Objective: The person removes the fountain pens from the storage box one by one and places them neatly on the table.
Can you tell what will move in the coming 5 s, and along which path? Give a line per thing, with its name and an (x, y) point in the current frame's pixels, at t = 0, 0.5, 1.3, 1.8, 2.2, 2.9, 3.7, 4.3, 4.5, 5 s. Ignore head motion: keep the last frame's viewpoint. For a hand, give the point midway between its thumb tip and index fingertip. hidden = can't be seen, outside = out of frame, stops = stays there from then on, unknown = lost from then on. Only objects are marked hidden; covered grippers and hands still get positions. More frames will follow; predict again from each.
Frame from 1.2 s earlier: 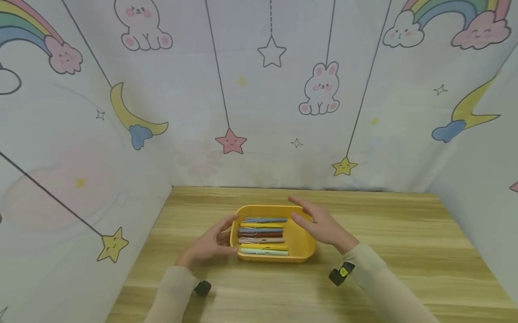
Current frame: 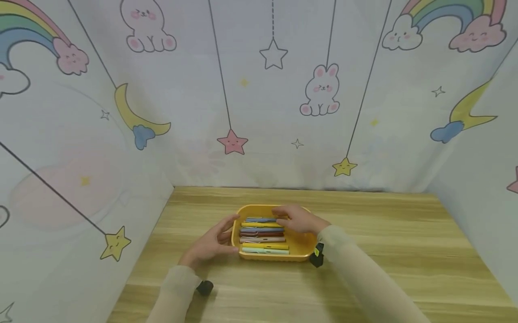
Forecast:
blue fountain pen: (265, 220) (266, 219) (268, 220) (270, 221) (272, 221) (276, 220) (278, 218) (289, 210) (295, 208) (314, 206)
right hand: (269, 215) (270, 217) (271, 220) (274, 223) (273, 222) (277, 223) (280, 217) (291, 210) (296, 207) (314, 204)

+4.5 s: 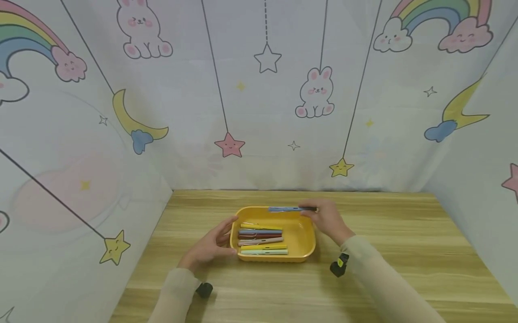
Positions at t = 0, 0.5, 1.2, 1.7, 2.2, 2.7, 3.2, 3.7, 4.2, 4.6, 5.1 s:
blue fountain pen: (292, 209) (311, 206) (328, 207) (336, 211) (340, 216) stops
right hand: (294, 208) (311, 205) (328, 205) (337, 209) (341, 215) (340, 215) (338, 214) (337, 214) (337, 210) (327, 204) (304, 202)

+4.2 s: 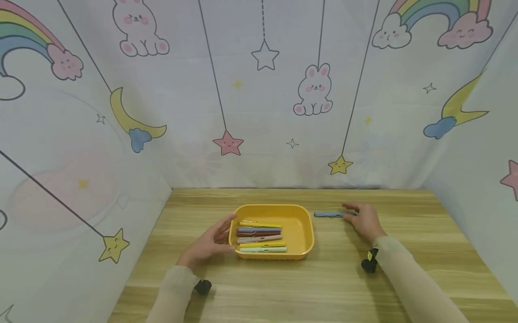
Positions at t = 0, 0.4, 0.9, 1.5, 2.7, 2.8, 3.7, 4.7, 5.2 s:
right hand: (336, 207) (326, 202) (303, 200) (285, 201) (270, 211) (270, 212) (268, 221) stops

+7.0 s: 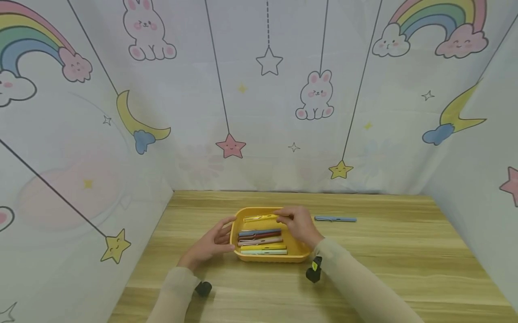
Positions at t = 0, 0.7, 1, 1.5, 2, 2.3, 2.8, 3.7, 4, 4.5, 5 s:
yellow fountain pen: (265, 217) (270, 219) (276, 216) (297, 210) (316, 208) (328, 209) (338, 217) (338, 228) stops
right hand: (271, 215) (275, 216) (282, 214) (303, 209) (320, 207) (332, 207) (342, 214) (340, 225) stops

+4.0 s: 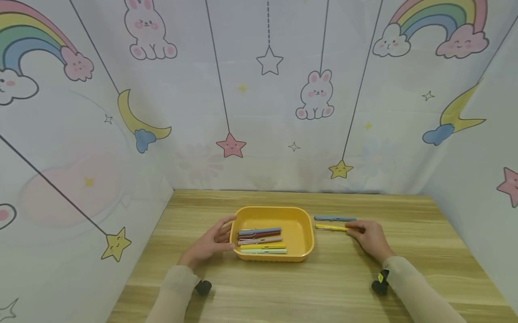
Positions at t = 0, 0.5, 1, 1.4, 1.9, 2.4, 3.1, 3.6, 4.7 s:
right hand: (340, 227) (339, 226) (339, 225) (339, 224) (341, 221) (327, 213) (305, 208) (289, 205) (270, 215)

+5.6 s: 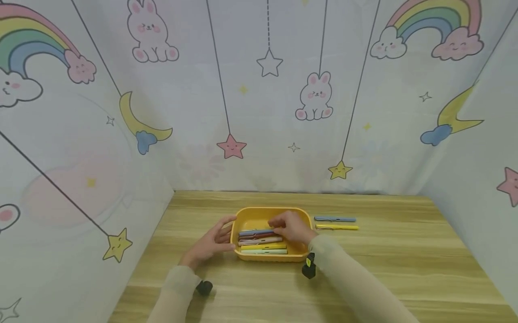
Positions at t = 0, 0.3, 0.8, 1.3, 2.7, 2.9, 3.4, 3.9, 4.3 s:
gray-blue fountain pen: (261, 231) (261, 231) (261, 232) (261, 229) (264, 224) (265, 223) (265, 220) (267, 220) (269, 220)

